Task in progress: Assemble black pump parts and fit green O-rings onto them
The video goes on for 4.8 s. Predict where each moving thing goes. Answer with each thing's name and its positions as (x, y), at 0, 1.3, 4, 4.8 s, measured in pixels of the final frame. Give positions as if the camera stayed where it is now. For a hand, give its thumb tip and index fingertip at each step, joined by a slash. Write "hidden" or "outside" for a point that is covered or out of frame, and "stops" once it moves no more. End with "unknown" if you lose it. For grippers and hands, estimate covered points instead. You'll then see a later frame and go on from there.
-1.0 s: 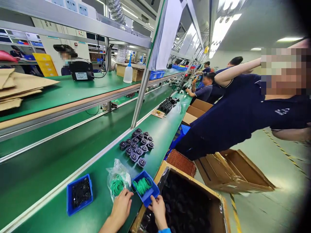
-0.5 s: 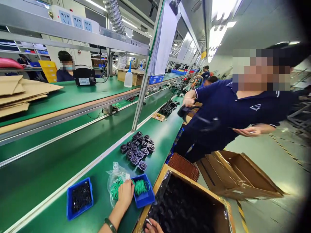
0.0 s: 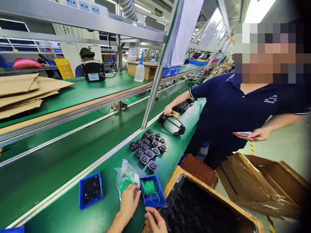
clear plastic bag: (127, 179) (124, 184) (117, 190) (116, 190)
bunch of green O-rings: (125, 185) (125, 185) hidden (119, 199)
left hand: (137, 190)/(140, 189) (118, 190)/(118, 184) unknown

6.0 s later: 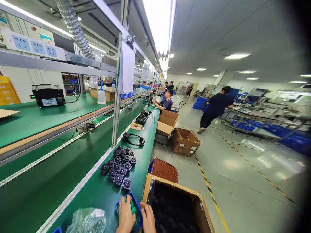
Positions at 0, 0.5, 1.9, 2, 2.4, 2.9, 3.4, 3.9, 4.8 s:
blue bin of green O-rings: (129, 211) (127, 206) (128, 211) (128, 211) (128, 211) (128, 211) (128, 211) (129, 214) outside
clear plastic bag: (87, 221) (87, 221) (87, 221) (87, 221) (87, 221) (87, 221) (87, 221) (86, 212) (75, 174)
bunch of green O-rings: (132, 208) (131, 206) (128, 210) (128, 210) (128, 210) (128, 210) (128, 210) (128, 210) outside
loose green O-rings: hidden hidden outside outside outside outside (123, 213) hidden hidden
loose green O-rings: hidden hidden hidden hidden outside outside (132, 207) hidden hidden
left hand: (131, 214)/(132, 200) (129, 210)/(137, 199) (131, 198)/(126, 185) (128, 199)/(124, 187) outside outside (125, 213)/(127, 206) (74, 228)/(85, 200) unknown
right hand: (141, 205)/(137, 204) (138, 204)/(134, 203) outside outside outside outside (131, 204)/(132, 204) (135, 208)/(136, 209) outside

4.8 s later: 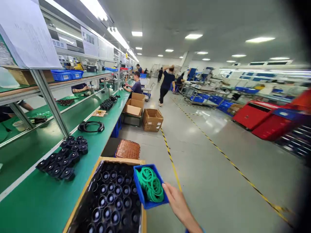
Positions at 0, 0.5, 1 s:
blue bin of green O-rings: (151, 186) (156, 140) (159, 121)
bunch of green O-rings: (151, 184) (156, 141) (158, 122)

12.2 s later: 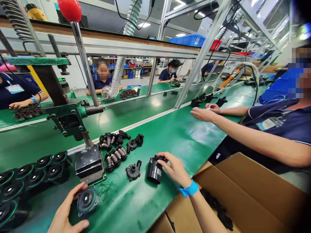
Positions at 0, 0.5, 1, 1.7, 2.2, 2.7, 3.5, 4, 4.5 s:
assembled black pump with white label: (155, 170) (152, 197) (129, 213) (125, 217) (140, 194) (160, 159) (158, 155) (155, 157) (156, 157)
black pump cover with spout: (133, 171) (133, 171) (133, 171) (133, 171) (133, 171) (133, 171) (133, 171) (133, 171) (116, 182)
left hand: (86, 215)/(81, 185) (123, 217)/(126, 197) (122, 206)/(138, 206) (116, 210)/(133, 210) outside/(131, 213) (83, 227)/(76, 193) (89, 217)/(85, 194) (89, 217)/(85, 195) (91, 221)/(86, 196)
right hand: (159, 158)/(157, 157) (145, 173)/(144, 176) (146, 228)/(133, 181) outside/(127, 189) (147, 204)/(141, 176) (157, 166)/(163, 151) (154, 163)/(159, 149) (146, 164)/(148, 153) (111, 183)/(112, 177)

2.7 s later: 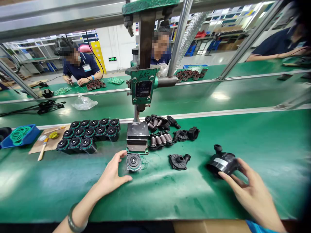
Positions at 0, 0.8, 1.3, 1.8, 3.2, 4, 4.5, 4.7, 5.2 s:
assembled black pump with white label: (223, 163) (219, 157) stops
black pump body with green O-ring: (133, 162) (133, 162) (133, 162) (133, 164) (131, 169) (130, 169) (131, 168) (129, 166) (102, 150)
black pump cover with spout: (179, 162) (179, 162) (179, 162) (160, 160) (135, 162) (136, 162) (135, 161) (132, 154) (101, 126)
left hand: (129, 177)/(126, 152) (134, 173)/(132, 155) (134, 173)/(132, 156) (136, 177)/(133, 157) (137, 180)/(133, 158) (136, 181)/(128, 152) (134, 177)/(132, 160) (133, 173)/(126, 157) (85, 150)/(109, 131)
right hand: (221, 169)/(234, 156) (214, 163)/(226, 151) (204, 160)/(209, 149) (161, 158)/(161, 154) (131, 164)/(128, 163) (132, 166)/(128, 163) (136, 165)/(135, 162) (146, 165)/(142, 159) (143, 179)/(139, 176)

